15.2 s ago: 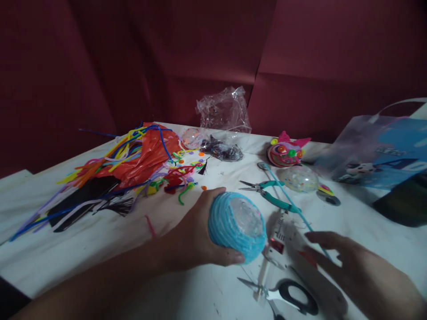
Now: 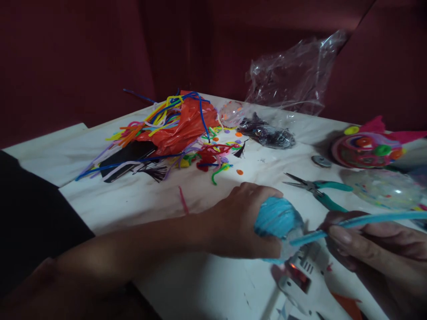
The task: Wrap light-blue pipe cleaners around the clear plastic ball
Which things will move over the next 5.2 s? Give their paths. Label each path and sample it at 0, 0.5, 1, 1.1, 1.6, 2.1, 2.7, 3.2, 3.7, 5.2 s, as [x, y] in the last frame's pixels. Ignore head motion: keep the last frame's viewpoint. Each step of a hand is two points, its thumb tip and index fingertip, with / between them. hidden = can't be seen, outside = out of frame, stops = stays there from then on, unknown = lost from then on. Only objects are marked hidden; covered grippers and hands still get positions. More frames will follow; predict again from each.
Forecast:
light-blue pipe cleaner: [357, 222] [352, 212] [353, 210] [353, 210] [355, 215] [357, 216] [360, 215] [365, 220] [366, 237] [366, 258]
left hand: [281, 251]/[285, 199] [283, 253]/[285, 200] [286, 258]/[284, 200] [285, 256]/[285, 200] [284, 255]/[283, 198] [289, 254]/[284, 199] [285, 251]/[283, 199] [281, 251]/[283, 201] stops
right hand: [327, 235]/[353, 231] [314, 230]/[331, 228] [312, 230]/[322, 225] [311, 229]/[322, 222] [314, 221]/[319, 215] [311, 228]/[323, 219] [309, 226]/[317, 222] [308, 220]/[309, 222] [307, 222]/[314, 228] [300, 230]/[304, 234]

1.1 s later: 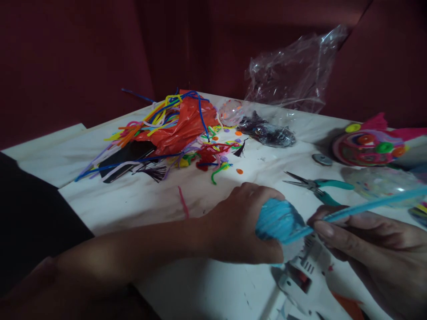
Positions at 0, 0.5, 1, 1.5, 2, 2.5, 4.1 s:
light-blue pipe cleaner: [355, 210] [356, 214] [359, 215] [362, 215] [367, 220] [368, 237] [368, 259]
right hand: [312, 229]/[323, 222] [315, 221]/[319, 215] [312, 228]/[324, 219] [309, 226]/[317, 222] [308, 221]/[310, 221] [308, 222]/[314, 227] [300, 230]/[304, 234]

